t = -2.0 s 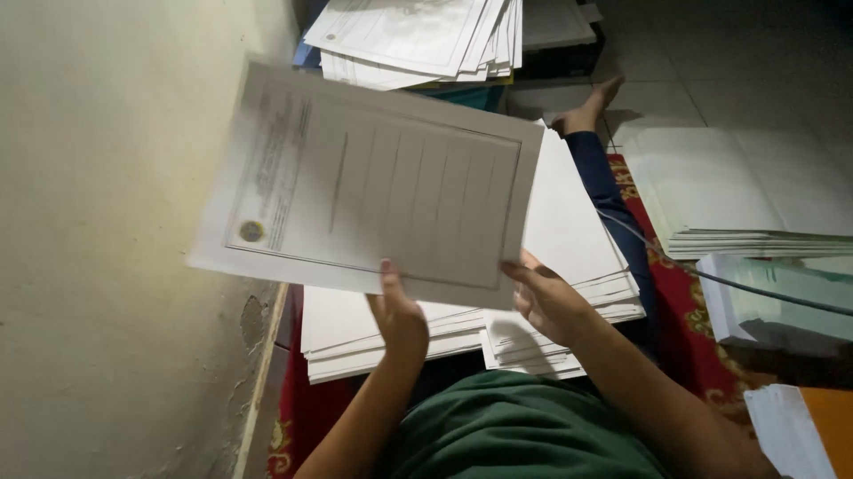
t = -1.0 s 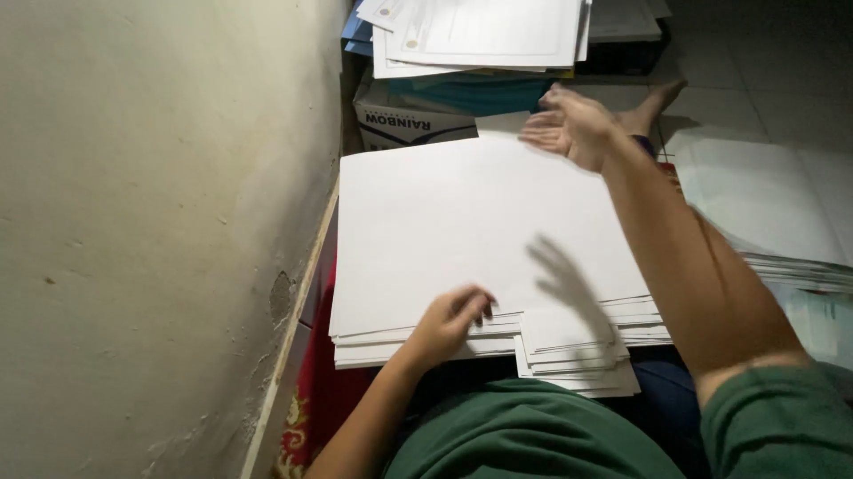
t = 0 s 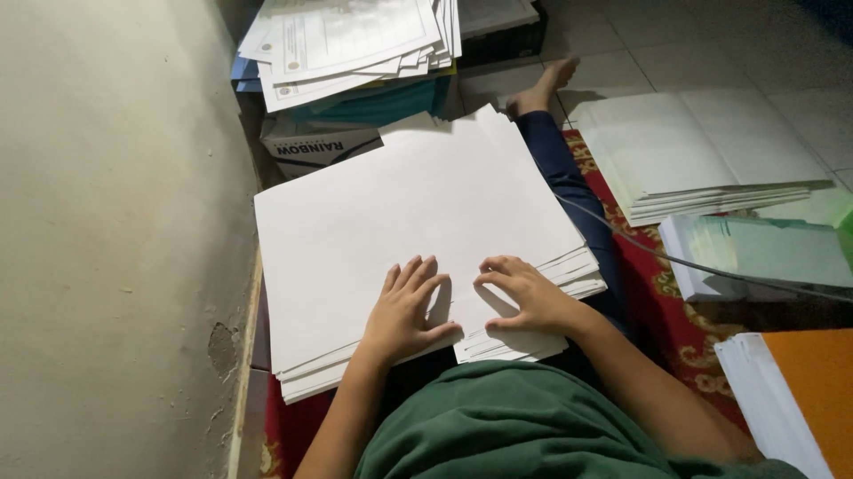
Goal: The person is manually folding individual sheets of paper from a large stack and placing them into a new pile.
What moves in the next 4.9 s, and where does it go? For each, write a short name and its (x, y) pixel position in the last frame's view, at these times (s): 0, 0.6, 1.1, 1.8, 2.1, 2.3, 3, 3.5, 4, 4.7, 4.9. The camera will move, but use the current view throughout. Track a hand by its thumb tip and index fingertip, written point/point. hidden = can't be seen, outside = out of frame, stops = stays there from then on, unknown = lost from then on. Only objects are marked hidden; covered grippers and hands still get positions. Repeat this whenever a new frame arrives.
white printed paper folder: (420, 233) (421, 231) (419, 229) (416, 229) (416, 229) (416, 229) (414, 218) (294, 218) (323, 250) (337, 252) (337, 254)
left hand: (462, 332)/(447, 279) (462, 331)/(448, 277) (457, 334)/(441, 263) (448, 299)/(440, 266) (450, 296)/(445, 269) (469, 297)/(448, 270) (456, 293)/(459, 277) (428, 279)/(428, 268) (403, 306)/(407, 272) (448, 316)/(463, 285) (445, 329)/(473, 290)
right hand: (485, 332)/(473, 284) (483, 335)/(474, 282) (477, 264)/(477, 253) (456, 287)/(453, 250) (478, 264)/(478, 230) (474, 264)/(481, 227) (499, 261)/(478, 251) (427, 279)/(407, 268) (496, 238)/(495, 216) (469, 266)/(456, 236) (461, 264)/(459, 229)

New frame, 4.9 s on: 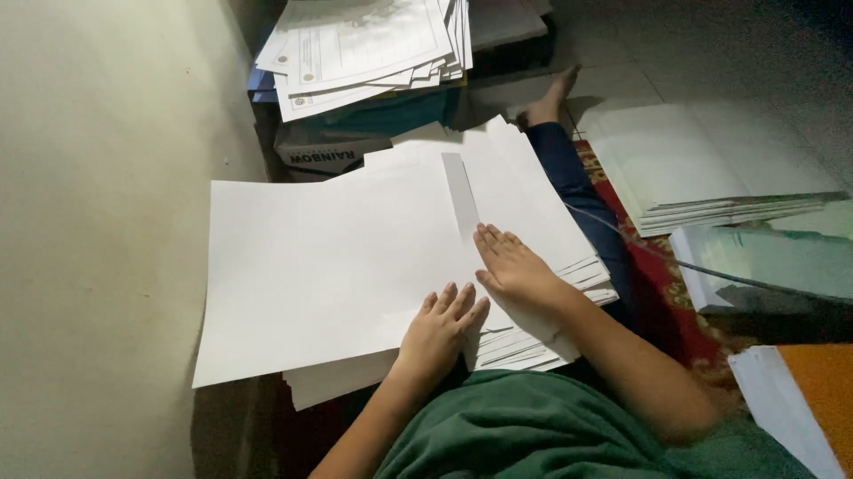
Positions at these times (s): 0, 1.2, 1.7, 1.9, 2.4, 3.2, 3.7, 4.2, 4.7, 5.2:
white printed paper folder: (353, 262) (356, 257) (355, 262) (350, 258) (354, 252) (416, 246) (418, 265) (422, 267) (422, 273) (430, 265)
left hand: (458, 339)/(487, 299) (456, 334)/(483, 297) (469, 332)/(481, 296) (468, 329)/(481, 294) (456, 311)/(474, 287) (309, 259)/(284, 245) (353, 273)/(338, 262) (403, 247)/(379, 225) (385, 254)/(365, 232) (379, 252)/(355, 232)
right hand: (474, 274)/(473, 239) (456, 198)/(463, 174) (458, 233)/(466, 205) (459, 227)/(466, 201) (457, 187)/(463, 171) (515, 204)/(519, 186) (501, 236)/(509, 208) (445, 284)/(443, 244) (430, 219)/(448, 186) (479, 228)/(490, 198)

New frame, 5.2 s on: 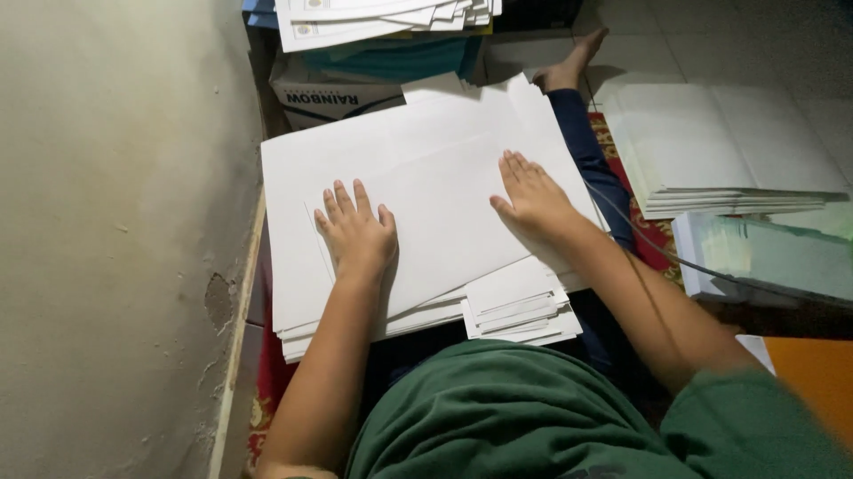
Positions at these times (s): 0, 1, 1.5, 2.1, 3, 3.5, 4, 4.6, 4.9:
white printed paper folder: (433, 229) (428, 232) (434, 225) (426, 232) (427, 233) (416, 235) (430, 231) stops
left hand: (381, 209)/(356, 186) (381, 209)/(358, 185) (379, 206)/(355, 182) (382, 204)/(360, 182) (370, 208)/(342, 190) (361, 217)/(343, 193) (418, 277)/(391, 244) (392, 201)/(372, 176) (383, 220)/(356, 196)
right hand: (489, 194)/(502, 163) (456, 161)/(477, 132) (500, 206)/(517, 174) (383, 201)/(401, 160) (456, 183)/(468, 149) (444, 175)/(459, 144) (497, 220)/(517, 188) (409, 202)/(428, 167) (462, 188)/(480, 158)

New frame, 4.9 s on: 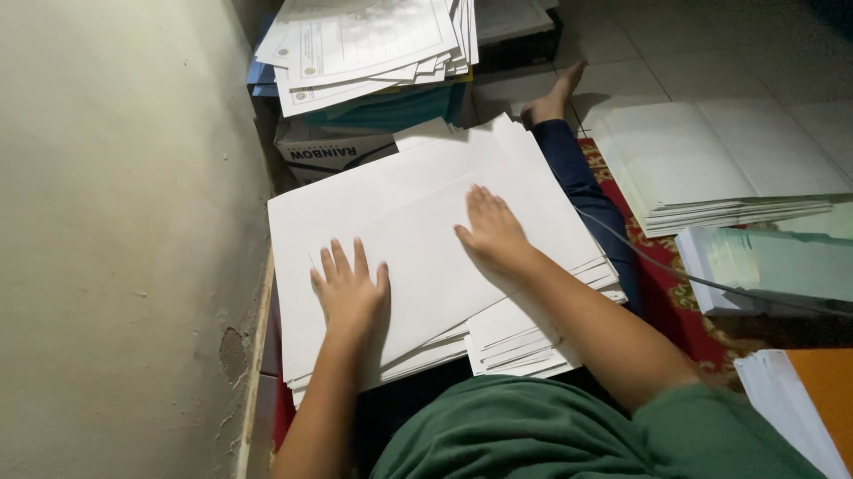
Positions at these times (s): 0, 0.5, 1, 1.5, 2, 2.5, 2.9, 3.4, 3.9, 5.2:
white printed paper folder: (426, 273) (428, 261) (423, 264) (426, 263) (436, 235) (345, 218) (399, 240) (403, 149) (354, 52) (354, 52)
white unfolded paper folder sheet: (373, 189) (373, 189) (373, 189) (373, 189) (373, 189) (373, 189) (373, 189) (373, 189) (373, 189) (436, 242)
left hand: (381, 264)/(356, 243) (412, 256)/(396, 234) (377, 275)/(348, 257) (395, 312)/(365, 285) (441, 316)/(441, 259) (360, 307)/(357, 310) (377, 277)/(395, 293) (384, 280)/(398, 270) (421, 296)/(426, 284) (481, 355)/(453, 275)
right hand: (455, 227)/(471, 196) (408, 253)/(420, 216) (477, 229)/(495, 201) (508, 238)/(524, 219) (527, 192)/(509, 185) (493, 260)/(494, 236) (499, 274)/(497, 242) (494, 194)/(499, 168) (497, 138)/(492, 131) (506, 352)/(488, 287)

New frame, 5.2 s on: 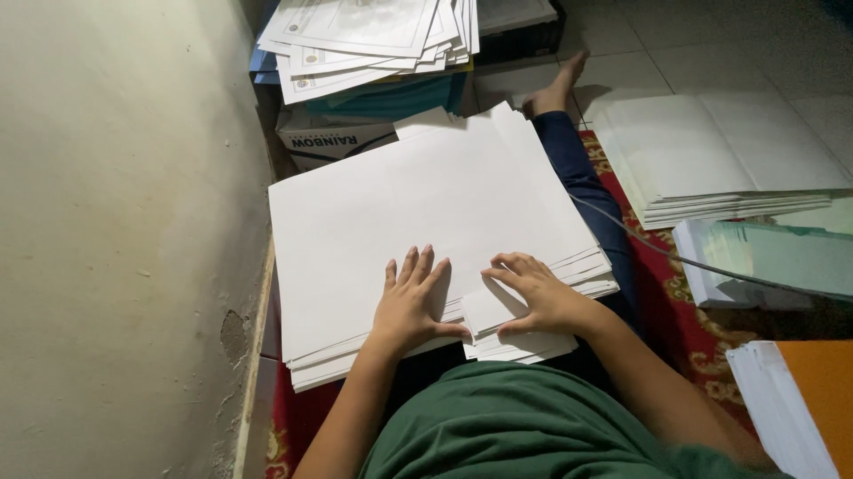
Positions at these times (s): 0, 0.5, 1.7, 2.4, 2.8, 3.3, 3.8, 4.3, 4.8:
white unfolded paper folder sheet: (433, 229) (427, 227) (417, 227) (415, 225) (414, 225) (426, 225) stops
left hand: (474, 339)/(449, 261) (471, 338)/(446, 264) (456, 301)/(450, 267) (454, 301)/(448, 264) (451, 304)/(456, 265) (445, 302)/(443, 260) (444, 307)/(459, 283) (478, 328)/(487, 318) (471, 292)/(471, 262)
right hand: (498, 337)/(483, 274) (492, 264)/(495, 254) (465, 259)/(462, 226) (497, 243)/(485, 247) (506, 245)/(500, 249) (506, 247)/(503, 250) (506, 246)/(503, 248) (504, 250)/(498, 233) (476, 268)/(473, 239)

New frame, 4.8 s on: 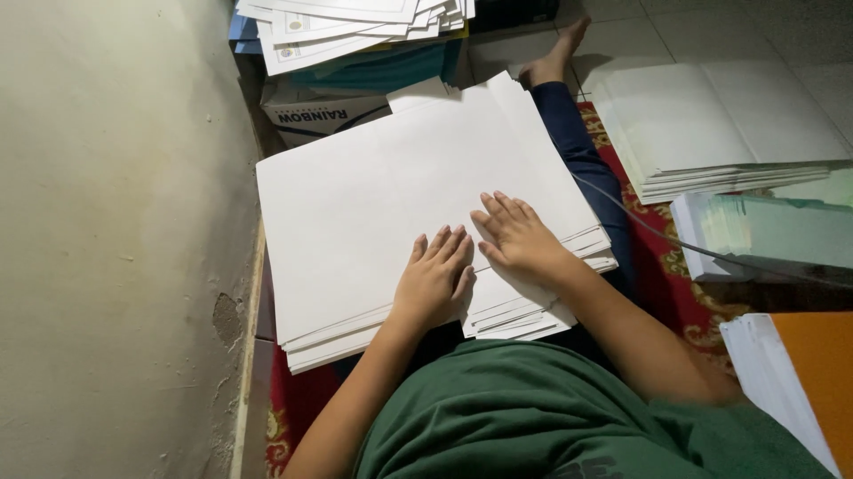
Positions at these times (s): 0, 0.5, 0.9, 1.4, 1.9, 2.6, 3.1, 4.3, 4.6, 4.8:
left hand: (472, 271)/(472, 240) (467, 266)/(458, 233) (461, 265)/(453, 230) (457, 263)/(446, 228) (461, 264)/(448, 228) (459, 266)/(437, 228) (470, 273)/(469, 245) (483, 293)/(457, 260) (476, 288)/(456, 259) (484, 290)/(456, 253)
right hand: (477, 246)/(473, 217) (472, 241)/(476, 205) (458, 259)/(460, 213) (467, 236)/(460, 197) (470, 235)/(463, 198) (444, 244)/(428, 207) (490, 224)/(490, 189) (491, 291)/(479, 250) (491, 292)/(479, 250) (487, 298)/(473, 254)

